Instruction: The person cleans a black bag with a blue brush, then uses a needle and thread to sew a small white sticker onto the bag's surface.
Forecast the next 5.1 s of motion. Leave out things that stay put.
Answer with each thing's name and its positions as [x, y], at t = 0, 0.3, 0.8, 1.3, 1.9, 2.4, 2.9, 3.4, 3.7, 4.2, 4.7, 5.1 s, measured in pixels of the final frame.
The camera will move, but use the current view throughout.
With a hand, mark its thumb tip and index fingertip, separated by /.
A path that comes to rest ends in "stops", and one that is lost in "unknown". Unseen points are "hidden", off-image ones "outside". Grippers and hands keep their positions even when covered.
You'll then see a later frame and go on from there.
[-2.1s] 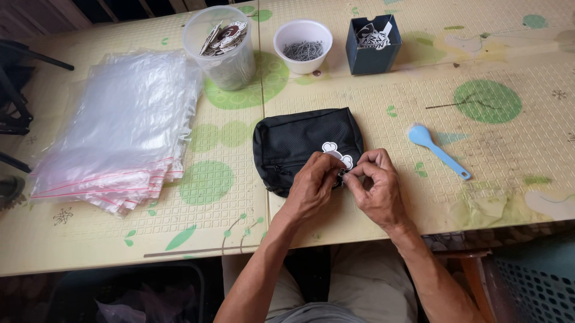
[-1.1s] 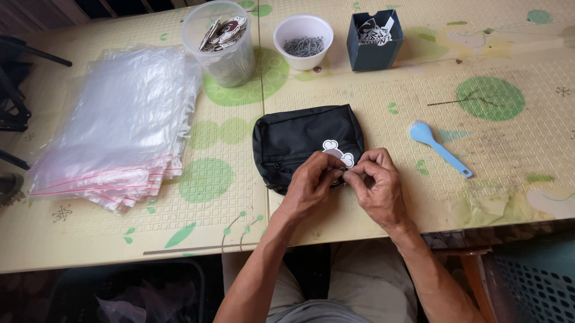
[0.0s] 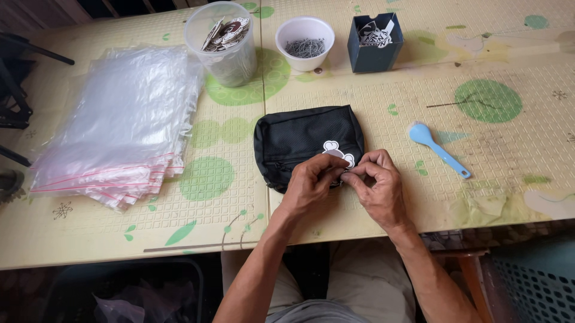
thin gray metallic thread: hidden [348, 171] [345, 179] [355, 184] [345, 168] [347, 170] [348, 171] [350, 188] [351, 192] [353, 202] [347, 176] [347, 176]
left hand: [342, 169]/[347, 164] [341, 168]/[345, 161] [340, 166]/[343, 159] [339, 163]/[342, 155] [341, 170]/[345, 163] [341, 178]/[341, 153] [346, 174]/[343, 170] stops
right hand: [342, 173]/[348, 175] [348, 175]/[353, 172] [344, 186]/[347, 186] [374, 172]/[373, 178] [346, 171]/[342, 168] [351, 165]/[347, 165] [353, 170]/[350, 168] [362, 194]/[359, 187] [360, 198]/[353, 195] [351, 182]/[341, 185] [345, 182]/[339, 189] [351, 182]/[341, 190]

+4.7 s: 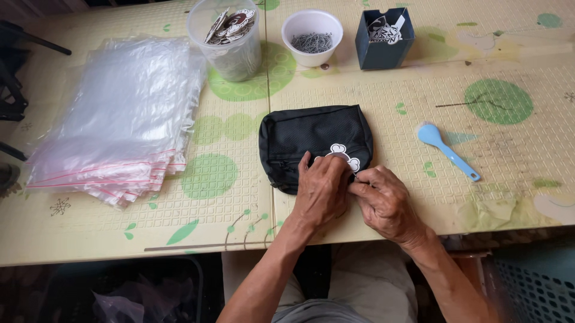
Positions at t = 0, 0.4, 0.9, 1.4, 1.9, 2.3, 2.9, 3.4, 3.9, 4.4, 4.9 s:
left hand: [349, 175]/[345, 173] [348, 182]/[347, 173] [347, 178]/[342, 172] [351, 179]/[345, 163] [349, 178]/[344, 161] [348, 175]/[343, 165] [347, 175]/[342, 167] [344, 177]/[340, 167] [343, 175]/[339, 167] [346, 171]/[341, 165] [346, 173]/[340, 160]
right hand: [354, 185]/[347, 191] [360, 185]/[350, 193] [356, 176]/[351, 180] [361, 174]/[357, 176] [365, 179]/[363, 178] [357, 189]/[356, 191] [355, 172]/[352, 176] [354, 169]/[350, 169] [355, 173]/[353, 172] stops

